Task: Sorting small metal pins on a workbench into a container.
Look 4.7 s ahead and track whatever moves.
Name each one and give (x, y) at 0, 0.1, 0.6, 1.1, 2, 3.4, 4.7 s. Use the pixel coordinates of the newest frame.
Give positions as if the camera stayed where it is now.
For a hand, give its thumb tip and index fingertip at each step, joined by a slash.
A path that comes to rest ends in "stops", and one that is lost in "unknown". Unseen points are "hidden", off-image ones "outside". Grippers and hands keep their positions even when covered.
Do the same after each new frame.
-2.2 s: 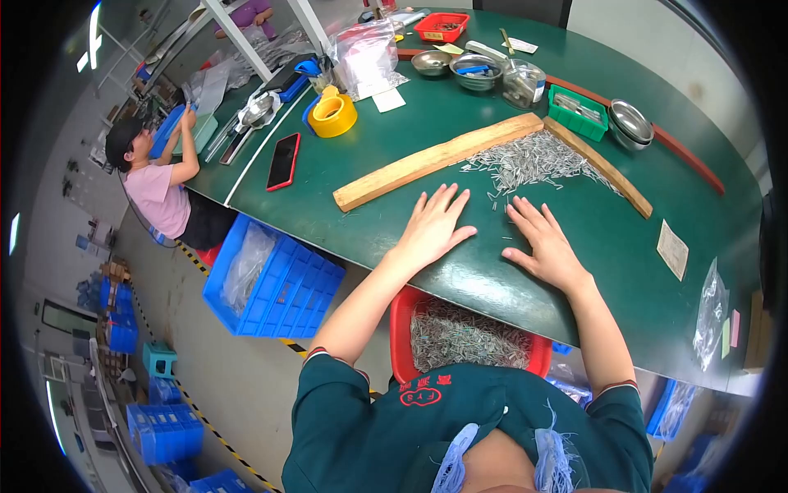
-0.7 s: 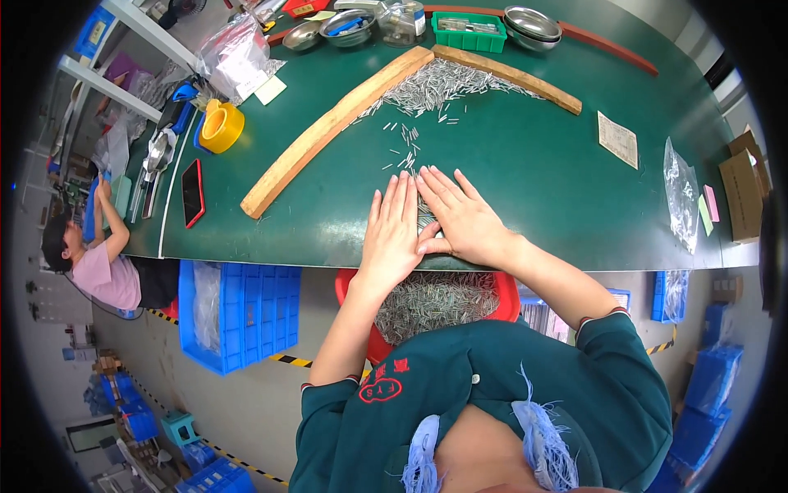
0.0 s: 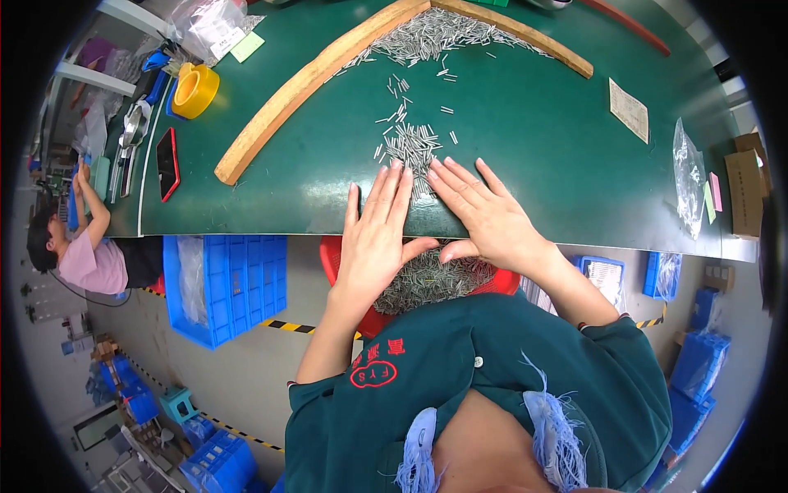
pile of small metal pins: (412, 152) (413, 155) (414, 158) (414, 158) (416, 163) (417, 179) (411, 150)
left hand: (433, 246)/(405, 172) (420, 249)/(383, 177) (435, 274)/(423, 205) (439, 265)/(425, 193) (427, 262)/(406, 188) (434, 273)/(420, 197) (429, 181)/(397, 120)
right hand: (440, 268)/(433, 173) (455, 264)/(456, 167) (454, 286)/(435, 206) (456, 248)/(453, 159) (456, 283)/(428, 191) (449, 276)/(427, 183) (424, 180)/(414, 108)

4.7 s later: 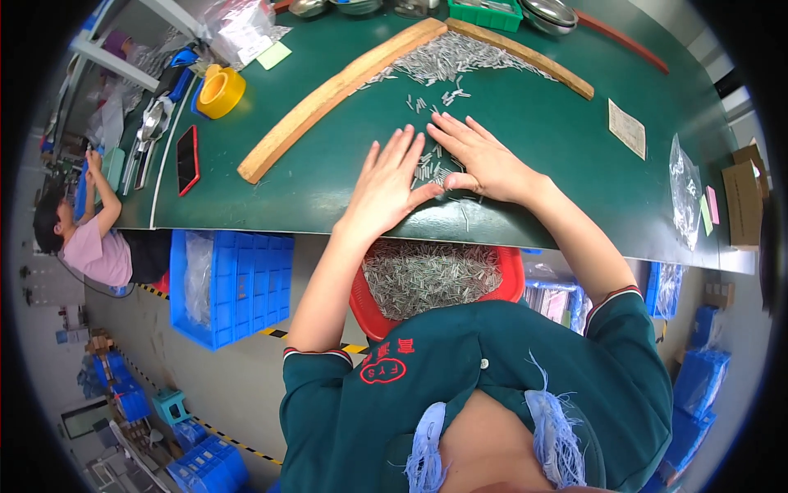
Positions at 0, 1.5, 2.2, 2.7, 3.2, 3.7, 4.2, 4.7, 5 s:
red plastic basket: (433, 281) (434, 254) (437, 256) (443, 271) (442, 282) stops
pile of small metal pins: (428, 164) (456, 62) (456, 62) (456, 62) (456, 62) (465, 56) (460, 71) (450, 113) (452, 120)
left hand: (444, 193)/(417, 135) (367, 245)/(358, 227) (374, 244)/(370, 222) (376, 264)/(368, 241) (316, 269)/(293, 242) (445, 97)/(442, 61) (458, 79)/(452, 55) (461, 140)/(453, 97) (430, 145)/(397, 89)
right hand: (440, 191)/(433, 126) (474, 220)/(464, 188) (515, 237)/(508, 220) (515, 260)/(513, 227) (586, 262)/(561, 232) (490, 93)/(495, 55) (458, 93)/(463, 58) (459, 152)/(461, 100) (481, 151)/(494, 89)

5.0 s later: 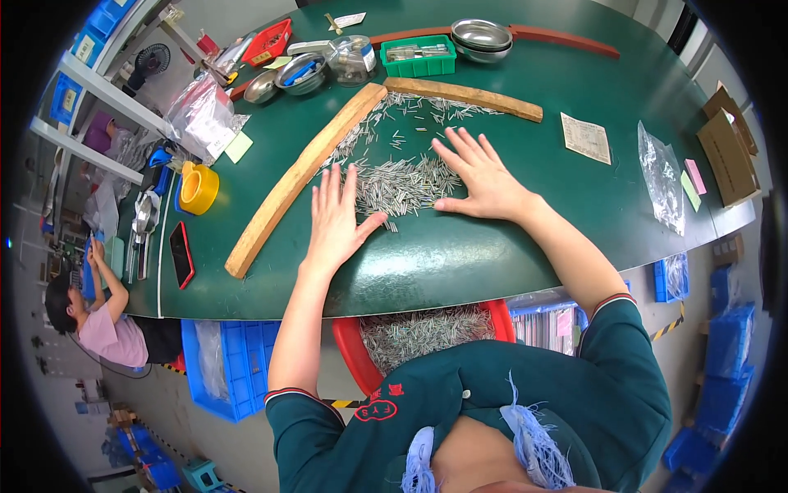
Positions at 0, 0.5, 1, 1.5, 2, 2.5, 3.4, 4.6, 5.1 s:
pile of small metal pins: (401, 185) (399, 200) stops
left hand: (388, 214)/(346, 165) (417, 248)/(394, 195) (427, 243)/(403, 193) (408, 264)/(372, 216) (434, 289)/(408, 232) (406, 315)/(367, 261) (442, 340)/(421, 276) (430, 295)/(400, 236) (413, 351)/(378, 286)
right hand: (436, 208)/(436, 141) (407, 257)/(395, 193) (418, 210)/(406, 165) (413, 276)/(397, 225) (438, 310)/(430, 231) (463, 328)/(459, 245) (461, 340)/(435, 264) (432, 312)/(417, 232) (464, 341)/(444, 261)

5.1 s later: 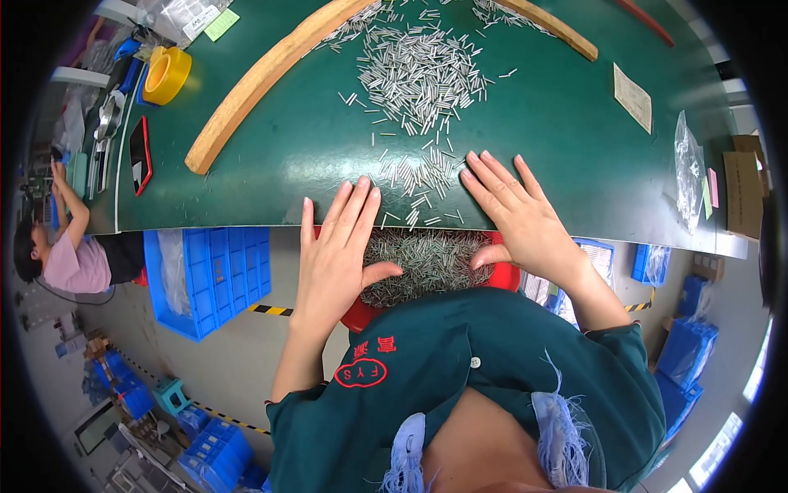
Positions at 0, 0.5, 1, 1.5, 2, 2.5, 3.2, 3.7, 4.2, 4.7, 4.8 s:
pile of small metal pins: (419, 86) (417, 87) (417, 86) (418, 81) (421, 78) (421, 84) (421, 80) (419, 75) (421, 70) stops
left hand: (407, 276)/(375, 190) (430, 296)/(426, 212) (424, 240)/(398, 153) (416, 293)/(409, 213) (439, 198)/(415, 116) (416, 270)/(380, 183) (435, 278)/(427, 200) (417, 259)/(392, 172) (423, 286)/(413, 201) (407, 165)/(376, 97) (426, 177)/(400, 101)
right hand: (469, 273)/(463, 174) (466, 293)/(440, 207) (454, 254)/(430, 155) (464, 287)/(430, 228) (450, 215)/(431, 123) (475, 275)/(459, 172) (473, 282)/(446, 191) (461, 283)/(425, 194) (456, 288)/(425, 203) (472, 200)/(478, 106) (456, 206)/(454, 108)

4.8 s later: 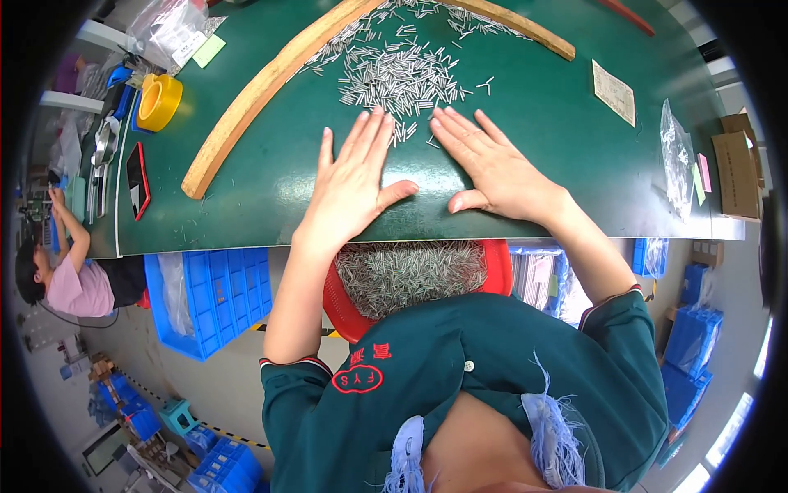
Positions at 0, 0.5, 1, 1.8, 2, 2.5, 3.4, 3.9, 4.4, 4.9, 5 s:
pile of small metal pins: (399, 84) (398, 83) (396, 82) (402, 79) (400, 78) (399, 93) (395, 106) (397, 101) (396, 78) stops
left hand: (414, 189)/(384, 117) (410, 282)/(376, 193) (417, 288)/(402, 209) (396, 234)/(364, 158) (398, 156)/(361, 95) (429, 254)/(394, 163) (435, 288)/(422, 216) (413, 266)/(385, 184) (401, 299)/(386, 222) (426, 158)/(391, 93) (426, 177)/(396, 107)
right hand: (444, 216)/(437, 120) (450, 290)/(419, 185) (450, 284)/(419, 204) (470, 203)/(457, 129) (461, 155)/(460, 79) (427, 275)/(409, 166) (455, 287)/(434, 199) (445, 280)/(415, 179) (453, 286)/(415, 228) (421, 179)/(412, 94) (424, 204)/(410, 112)

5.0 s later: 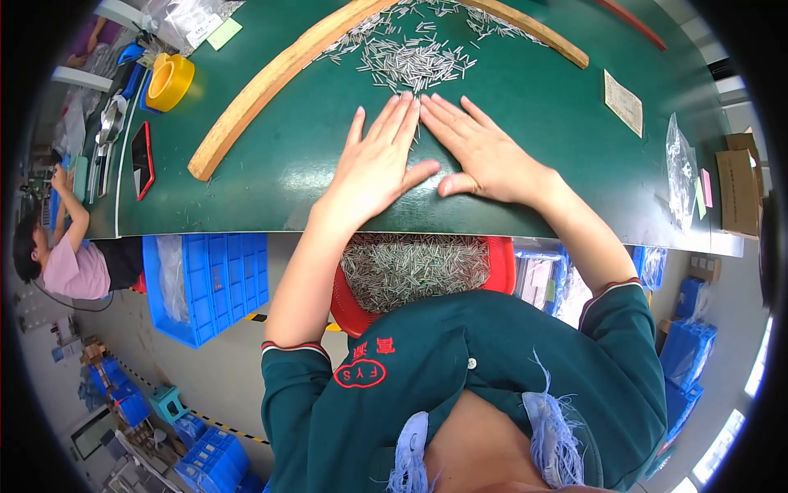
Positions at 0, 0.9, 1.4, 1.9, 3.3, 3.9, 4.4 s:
pile of small metal pins: (415, 74) (415, 186) (414, 187) (419, 196) (408, 116) (418, 131) (410, 144)
left hand: (436, 173)/(412, 102) (426, 281)/(418, 219) (424, 266)/(409, 200) (425, 256)/(409, 173) (421, 205)/(399, 140) (420, 206)/(402, 142) (397, 258)/(373, 196)
right hand: (434, 200)/(425, 107) (461, 291)/(434, 206) (456, 287)/(424, 199) (459, 278)/(425, 169) (432, 213)/(409, 138) (449, 254)/(458, 155) (461, 264)/(472, 167)

